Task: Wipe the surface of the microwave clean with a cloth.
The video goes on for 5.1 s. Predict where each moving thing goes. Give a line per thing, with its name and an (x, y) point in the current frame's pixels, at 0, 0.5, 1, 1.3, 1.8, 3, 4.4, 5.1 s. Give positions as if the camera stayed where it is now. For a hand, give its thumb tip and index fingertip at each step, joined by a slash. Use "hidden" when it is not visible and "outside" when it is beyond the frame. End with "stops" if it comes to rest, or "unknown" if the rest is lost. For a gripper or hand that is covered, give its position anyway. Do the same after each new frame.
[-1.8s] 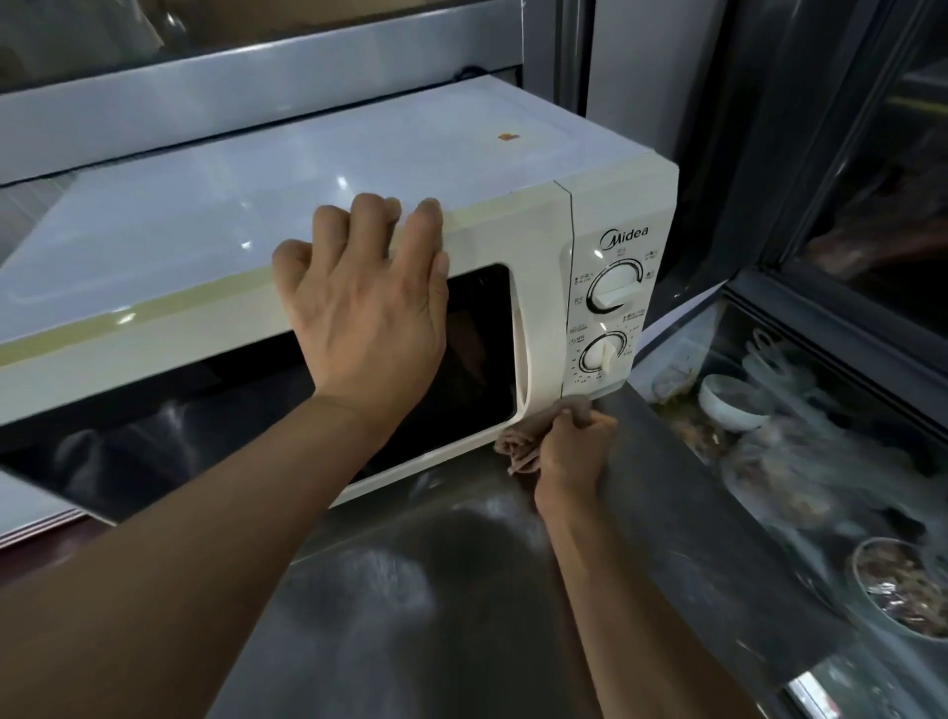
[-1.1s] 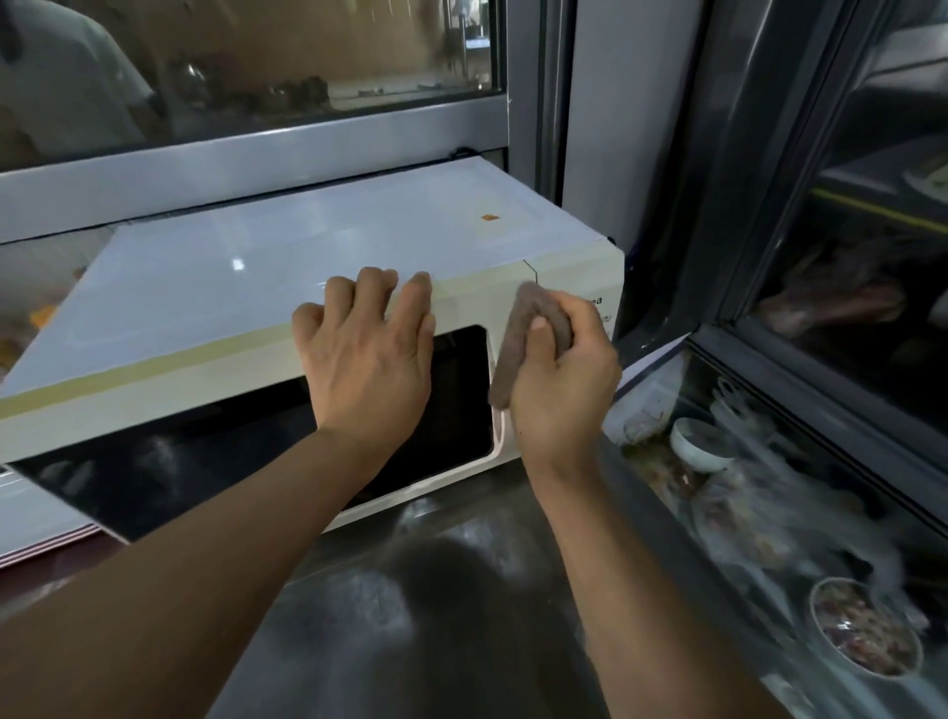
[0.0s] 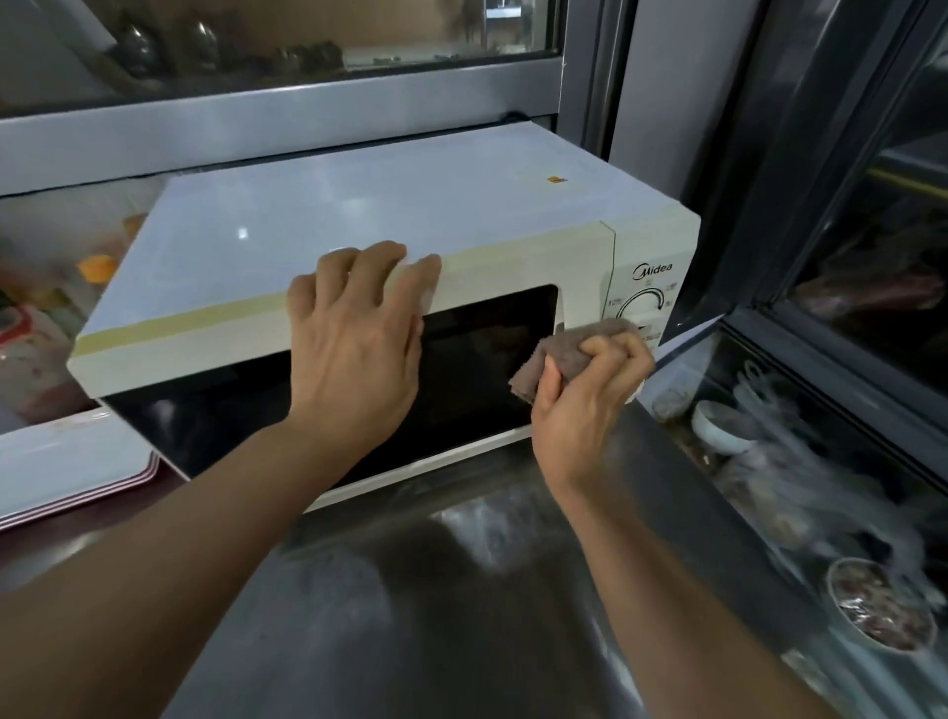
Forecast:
brown cleaning cloth: (566, 353) (553, 351) (540, 415) (521, 442) (489, 451) (339, 511) (131, 427) (363, 365)
left hand: (404, 311)/(418, 263) (405, 323)/(419, 258) (408, 328)/(419, 262) (390, 318)/(402, 246) (191, 376)/(195, 303) (92, 376)/(121, 320) (9, 387)/(110, 313) (31, 390)/(108, 323)
right hand: (554, 354)/(581, 348) (555, 340)/(587, 334) (548, 403)/(574, 408) (535, 429)/(554, 429) (506, 447)/(520, 441) (365, 499)/(353, 487) (129, 439)/(139, 416) (368, 362)/(399, 350)

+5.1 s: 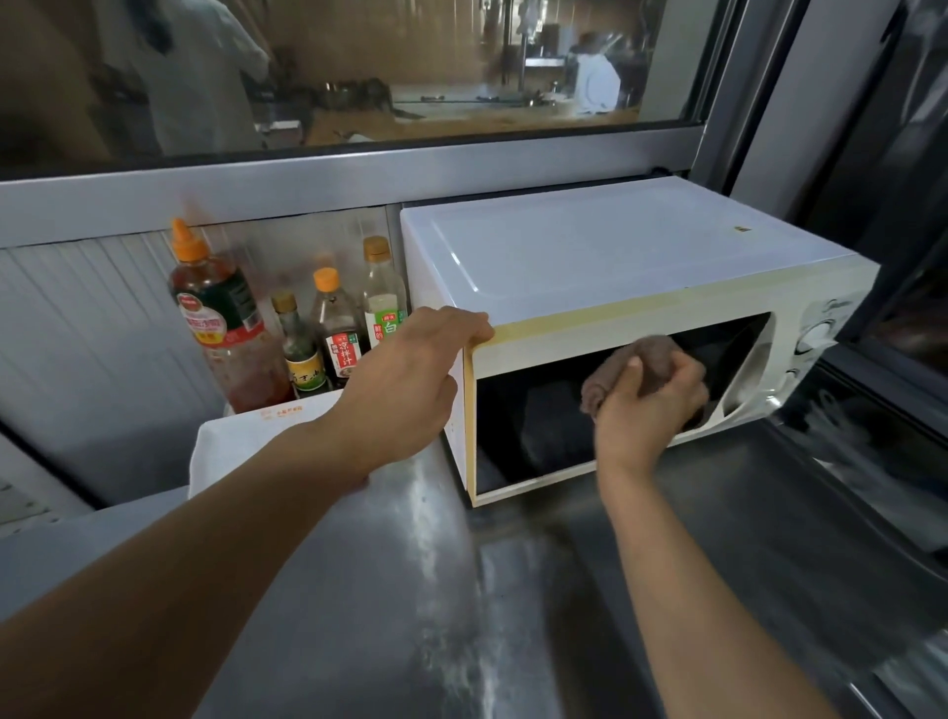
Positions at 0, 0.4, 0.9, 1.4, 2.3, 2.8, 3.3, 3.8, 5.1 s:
brown cleaning cloth: (622, 368) (511, 407) (520, 416) (614, 417) (510, 479) (595, 469) (554, 484) (668, 437) (679, 348)
left hand: (431, 370)/(484, 323) (423, 383)/(478, 318) (424, 389)/(478, 321) (428, 391)/(480, 339) (440, 394)/(479, 330) (434, 394)/(479, 341) (513, 369)/(501, 338) (613, 343)/(616, 321) (606, 319)/(624, 312)
right hand: (634, 365)/(655, 356) (507, 410)/(515, 401) (513, 427)/(533, 408) (623, 428)/(634, 411) (519, 490)/(521, 479) (603, 463)/(612, 460) (575, 473)/(577, 469) (674, 445)/(681, 436) (694, 350)/(710, 330)

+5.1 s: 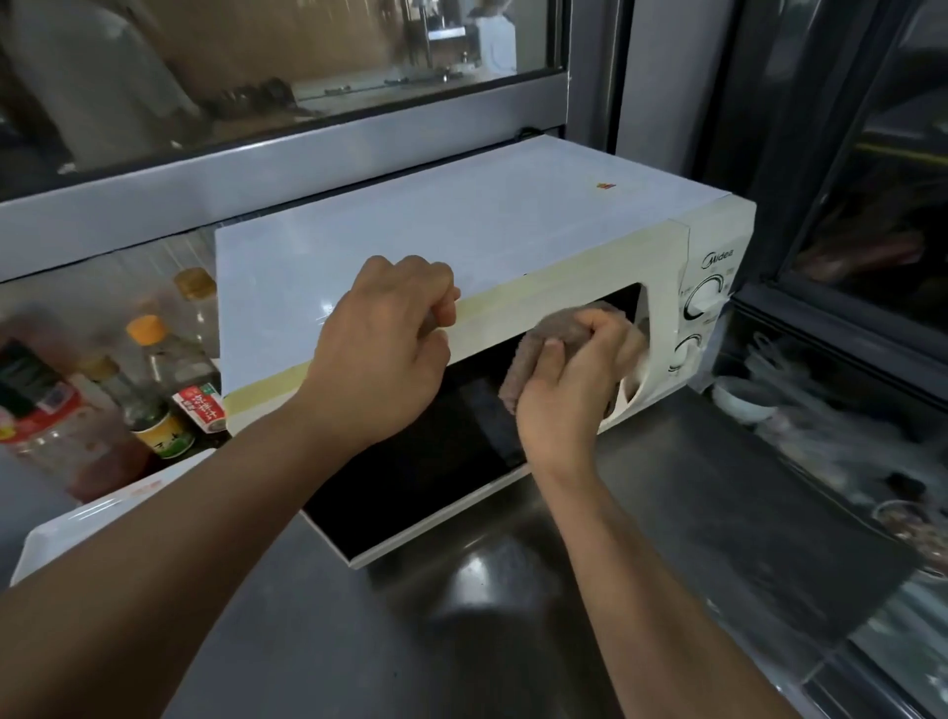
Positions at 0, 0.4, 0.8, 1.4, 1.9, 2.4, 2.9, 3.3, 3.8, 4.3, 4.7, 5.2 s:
brown cleaning cloth: (539, 347) (536, 454) (495, 374) (439, 404) (480, 482) (583, 449) (469, 514) (338, 592) (222, 474) (285, 503) (322, 548) (333, 585)
left hand: (422, 337)/(440, 325) (409, 335)/(441, 318) (322, 387)/(361, 346) (311, 387)/(360, 340) (317, 390)/(362, 341) (270, 421)/(279, 371) (203, 469)/(265, 388) (173, 461)/(259, 379) (126, 455)/(228, 361) (173, 461)/(234, 365) (208, 472)/(242, 373) (207, 478)/(238, 372)
right hand: (558, 346)/(568, 320) (564, 439)/(563, 423) (509, 366)/(524, 342) (465, 391)/(475, 371) (494, 476)/(504, 461) (605, 430)/(615, 419) (493, 498)/(503, 481) (369, 565)/(361, 549) (233, 478)/(237, 451) (304, 524)/(301, 513) (328, 560)/(336, 552) (356, 572)/(362, 553)

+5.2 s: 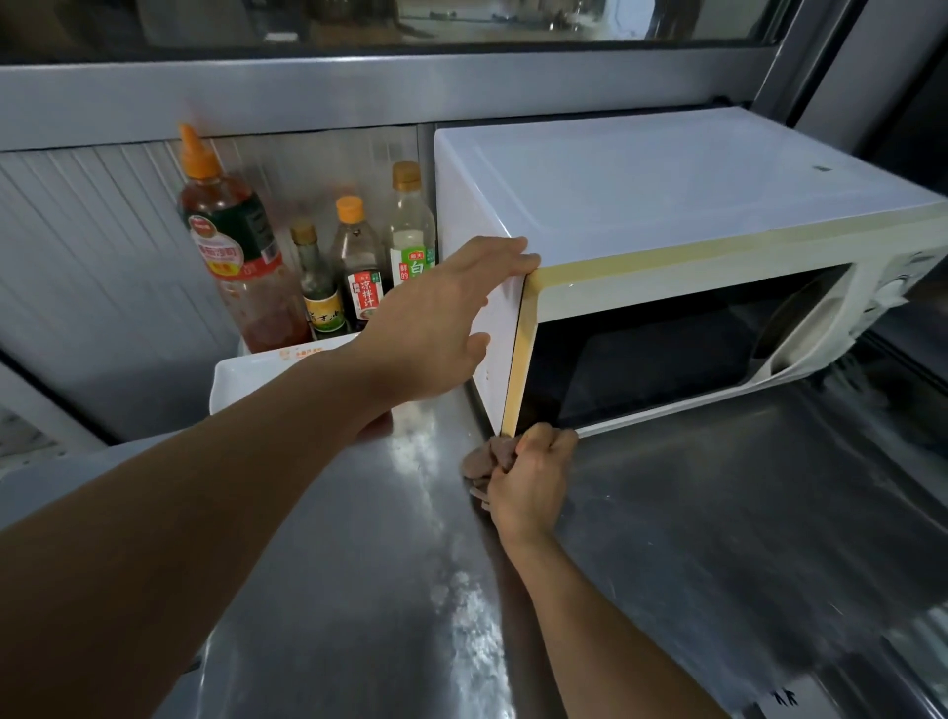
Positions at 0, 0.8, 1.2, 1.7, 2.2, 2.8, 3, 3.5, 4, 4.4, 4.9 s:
brown cleaning cloth: (489, 464) (599, 418) (581, 463) (459, 436) (383, 417) (527, 247) (552, 224) (548, 226) (501, 339) (505, 231) (489, 205)
left hand: (482, 336)/(535, 253) (435, 395)/(467, 291) (282, 597)/(311, 448) (140, 611)/(179, 447) (75, 442)/(149, 338) (324, 317)/(389, 246) (380, 295)/(434, 226) (429, 214)/(476, 151) (430, 206)/(477, 157) (421, 176)/(467, 134) (424, 169)/(467, 129)
right hand: (509, 459)/(520, 444) (631, 413)/(619, 381) (610, 439)/(598, 402) (494, 401)/(470, 371) (422, 404)/(434, 356) (564, 258)/(569, 192) (529, 280)/(504, 261) (525, 271)/(528, 223) (471, 384)/(482, 350) (474, 292)/(469, 232) (458, 273)/(460, 215)

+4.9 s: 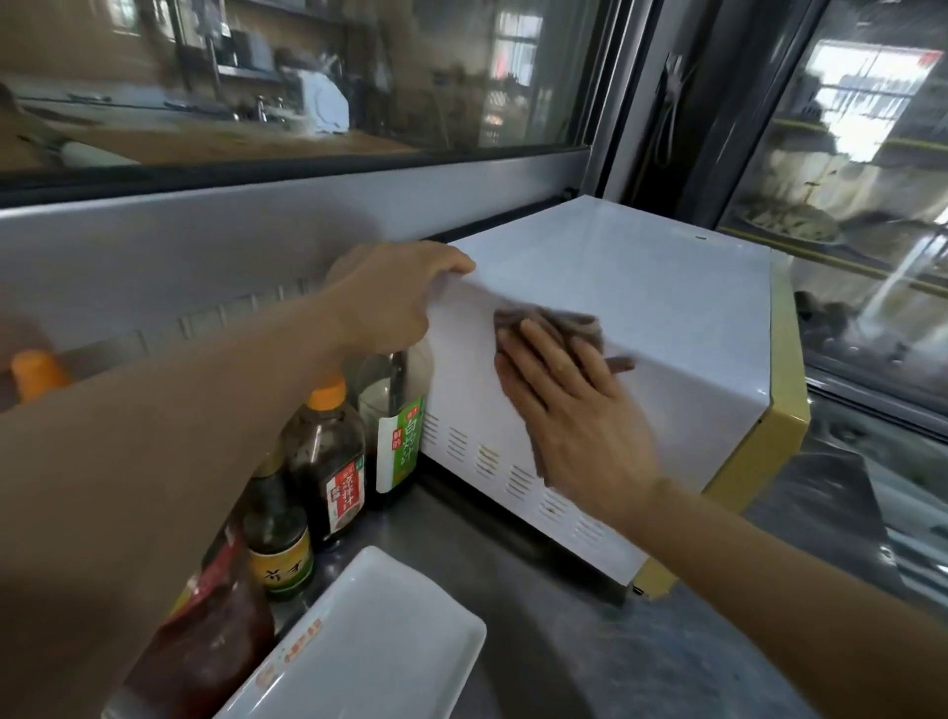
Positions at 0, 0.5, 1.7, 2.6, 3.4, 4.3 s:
brown cleaning cloth: (552, 332) (512, 309) (497, 329) (563, 420) (697, 397) (511, 435)
left hand: (420, 305)/(473, 250) (404, 292)/(448, 251) (404, 339)/(461, 253) (423, 353)/(456, 260) (479, 401)/(507, 274) (421, 367)/(513, 272)
right hand: (535, 421)/(505, 351) (499, 397)/(476, 335) (482, 403)/(457, 346) (568, 502)/(526, 434) (673, 457)/(647, 384) (509, 507)/(472, 442)

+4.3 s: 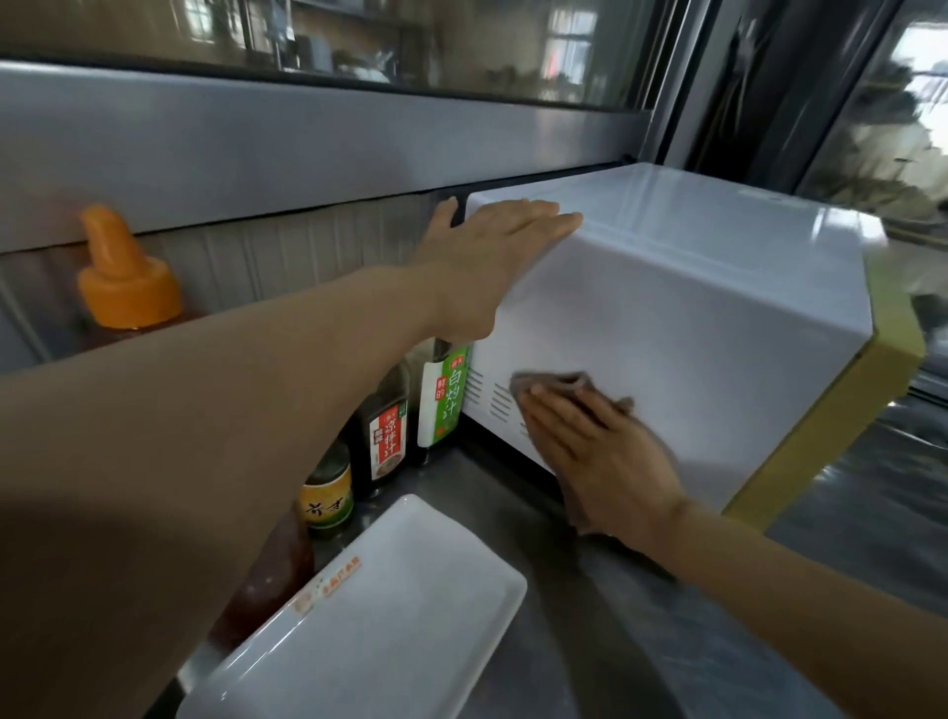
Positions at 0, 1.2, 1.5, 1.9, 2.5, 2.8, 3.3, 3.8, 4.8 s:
brown cleaning cloth: (560, 388) (500, 383) (525, 417) (554, 434) (673, 505) (590, 442) (704, 479) (764, 426) (696, 562)
left hand: (469, 309)/(572, 206) (466, 305)/(568, 205) (466, 308)/(567, 205) (473, 313)/(569, 206) (524, 328)/(582, 210) (536, 345)/(624, 228) (548, 353)/(620, 236) (550, 352)/(620, 238) (564, 363)/(613, 243)
right hand: (554, 466)/(519, 392) (496, 444)/(459, 394) (532, 479)/(496, 440) (557, 498)/(516, 454) (675, 580)/(629, 520) (593, 511)/(563, 453) (724, 558)/(657, 493) (726, 523)/(754, 425) (714, 573)/(717, 551)

